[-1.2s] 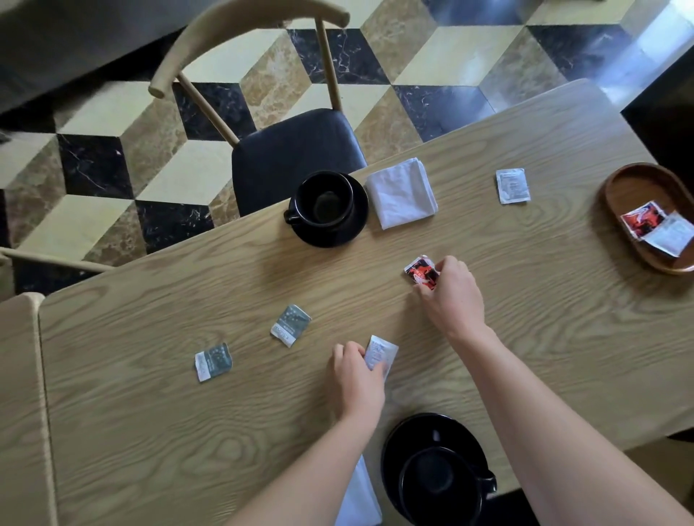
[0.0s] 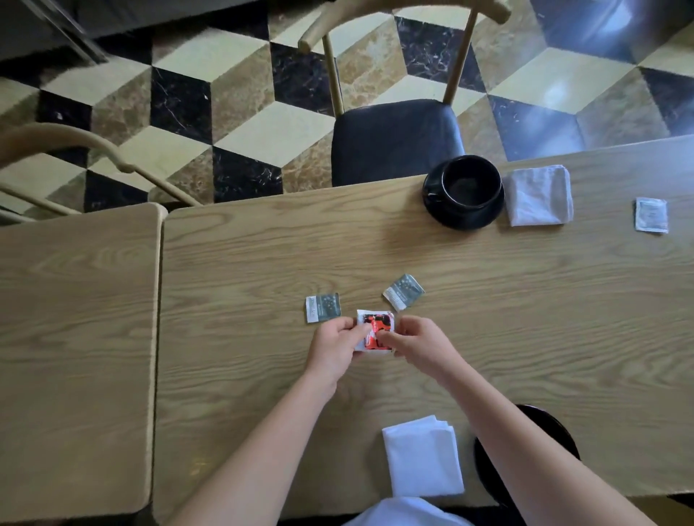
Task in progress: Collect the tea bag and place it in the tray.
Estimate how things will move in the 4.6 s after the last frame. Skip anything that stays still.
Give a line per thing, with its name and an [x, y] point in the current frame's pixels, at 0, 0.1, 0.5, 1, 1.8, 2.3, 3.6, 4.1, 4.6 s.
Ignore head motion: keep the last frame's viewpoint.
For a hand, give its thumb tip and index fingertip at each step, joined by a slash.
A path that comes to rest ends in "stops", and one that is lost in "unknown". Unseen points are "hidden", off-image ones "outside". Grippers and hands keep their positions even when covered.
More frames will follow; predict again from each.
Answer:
red and black tea bag: [376, 331] [370, 325] [330, 312] [324, 312] [401, 427] hidden hidden hidden hidden
white tea bag: [361, 329] [358, 326] [346, 319] [334, 310] hidden hidden hidden hidden hidden
green and white tea bag: [403, 292] [403, 292] [396, 296] [402, 298] [425, 427] outside hidden hidden outside
left hand: [370, 327]/[371, 332] [370, 322]/[367, 324] [328, 314]/[327, 313] [319, 308]/[323, 300] [406, 423]/[415, 406] outside unknown
right hand: [379, 334]/[396, 343] [371, 327]/[387, 341] [401, 293]/[400, 282] [408, 291]/[410, 285] [424, 432]/[419, 423] outside unknown

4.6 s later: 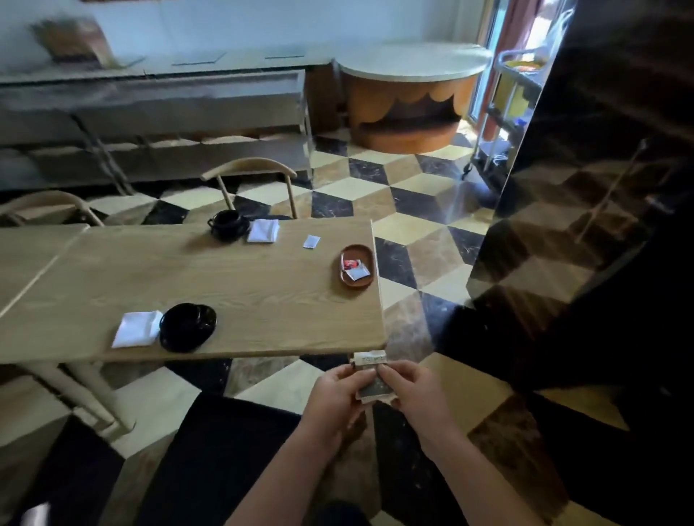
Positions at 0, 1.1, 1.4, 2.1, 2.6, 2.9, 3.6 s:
green and white tea bag: [372, 375] [298, 262] [301, 265] [347, 254] [353, 260] [354, 259] [355, 254]
white tea bag: [311, 242] [311, 243] [311, 247] [362, 254] [354, 254] [354, 251] [354, 249]
left hand: [375, 374]/[379, 370] [298, 262]/[296, 261] [300, 266]/[299, 264] [347, 254]/[344, 256] [351, 258]/[350, 264] stops
right hand: [379, 369]/[374, 371] [309, 241]/[316, 238] [310, 245]/[314, 241] [364, 247]/[362, 248] [357, 246]/[357, 247] [355, 243]/[363, 242] [358, 254]/[364, 263]

